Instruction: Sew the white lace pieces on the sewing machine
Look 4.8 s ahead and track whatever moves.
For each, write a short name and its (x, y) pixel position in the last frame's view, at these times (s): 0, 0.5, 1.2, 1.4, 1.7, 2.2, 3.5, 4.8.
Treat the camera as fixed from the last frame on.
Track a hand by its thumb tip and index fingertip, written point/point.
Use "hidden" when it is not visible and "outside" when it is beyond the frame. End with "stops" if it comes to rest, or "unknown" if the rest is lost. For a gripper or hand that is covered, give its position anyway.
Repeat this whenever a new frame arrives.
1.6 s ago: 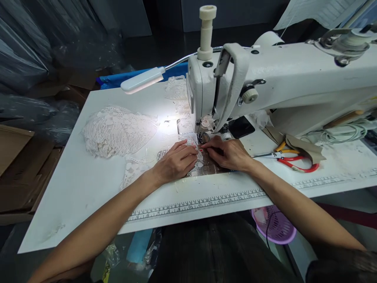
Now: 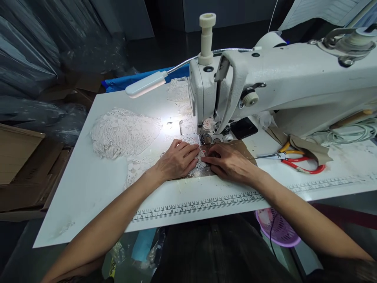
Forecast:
white lace piece: (193, 149) (192, 148) (192, 143) (192, 141) (191, 140) (191, 138) (192, 134) (189, 133)
left hand: (197, 160)/(202, 153) (198, 161)/(202, 153) (198, 155)/(202, 148) (198, 154)/(202, 147) (197, 154)/(202, 147) (197, 153)/(202, 148) (197, 152)/(202, 147) (200, 150)/(202, 145)
right hand: (212, 165)/(202, 163) (211, 166)/(202, 163) (211, 162)/(202, 158) (210, 161)/(202, 157) (211, 160)/(202, 156) (210, 161)/(201, 155) (210, 160)/(201, 154) (216, 151)/(208, 144)

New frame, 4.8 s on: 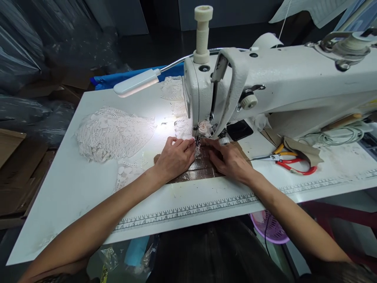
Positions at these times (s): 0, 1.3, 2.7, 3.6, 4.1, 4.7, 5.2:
blue thread snips: hidden (231, 164) hidden hidden hidden (239, 152) (239, 152)
left hand: (196, 153)/(198, 147) (194, 155)/(201, 152) (192, 147)/(190, 140) (197, 153)/(199, 152) (195, 150)/(195, 151) (195, 153)/(196, 153) (194, 156)/(196, 155)
right hand: (212, 154)/(204, 146) (234, 169)/(232, 170) (196, 148)/(197, 145) (213, 145)/(211, 147) (215, 146)/(216, 151) (206, 156)/(198, 149) (214, 150)/(206, 150)

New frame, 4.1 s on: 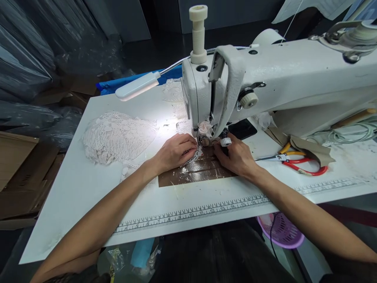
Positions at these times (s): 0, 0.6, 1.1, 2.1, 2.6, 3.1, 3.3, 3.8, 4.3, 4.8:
left hand: (197, 151)/(197, 152) (197, 154)/(198, 154) (196, 157)/(198, 155) (196, 158)/(199, 156) (199, 154)/(200, 154) (199, 152)/(199, 152) (198, 152)/(198, 154) (197, 157)/(200, 157) (198, 160)/(198, 158) (197, 160)/(198, 155)
right hand: (217, 147)/(219, 152) (208, 157)/(200, 150) (216, 151)/(208, 151) (212, 154)/(201, 148) (215, 151)/(205, 149) (214, 151)/(205, 151) (214, 151)/(206, 151) (215, 152)/(206, 149) (210, 160)/(199, 154) (207, 157)/(199, 149)

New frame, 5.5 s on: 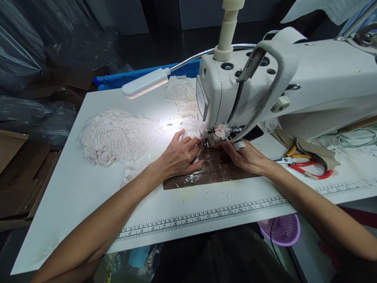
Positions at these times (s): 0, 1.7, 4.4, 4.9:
white lace piece: (192, 130) (187, 116) hidden hidden
white lace piece: (132, 172) hidden (204, 186) (192, 178)
left hand: (204, 161)/(203, 149) (192, 111)/(190, 101) (199, 174)/(207, 168) (196, 158)/(198, 152)
right hand: (221, 148)/(215, 150) (222, 163)/(218, 158) unknown

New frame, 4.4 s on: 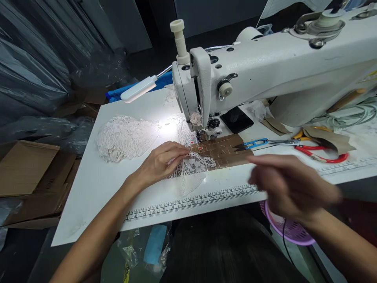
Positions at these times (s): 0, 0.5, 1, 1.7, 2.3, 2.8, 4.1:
white lace piece: (190, 169) (183, 165) (185, 161) (187, 164) (187, 164) (186, 159) (186, 150)
left hand: (187, 160)/(194, 155) (186, 149)/(189, 144) unknown

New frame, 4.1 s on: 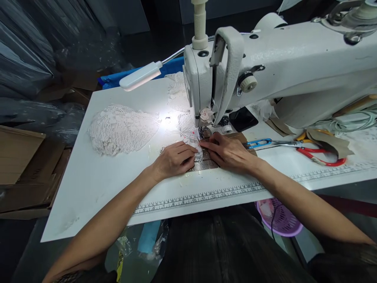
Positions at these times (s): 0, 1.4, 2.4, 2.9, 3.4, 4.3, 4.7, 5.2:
white lace piece: (189, 147) (191, 143) (193, 143) (190, 143) (191, 142) (191, 134) (189, 129) (188, 129)
left hand: (195, 157)/(196, 159) (197, 158)/(200, 159) (195, 154)/(193, 150) (196, 159)/(198, 146) (197, 158)/(199, 145) (198, 152)/(201, 142) (197, 149)/(202, 139) (197, 148)/(202, 139)
right hand: (211, 154)/(200, 146) (210, 153)/(199, 146) (214, 157)/(201, 157) (214, 158)/(202, 158) (214, 159)/(202, 157) (213, 157)/(202, 154) stops

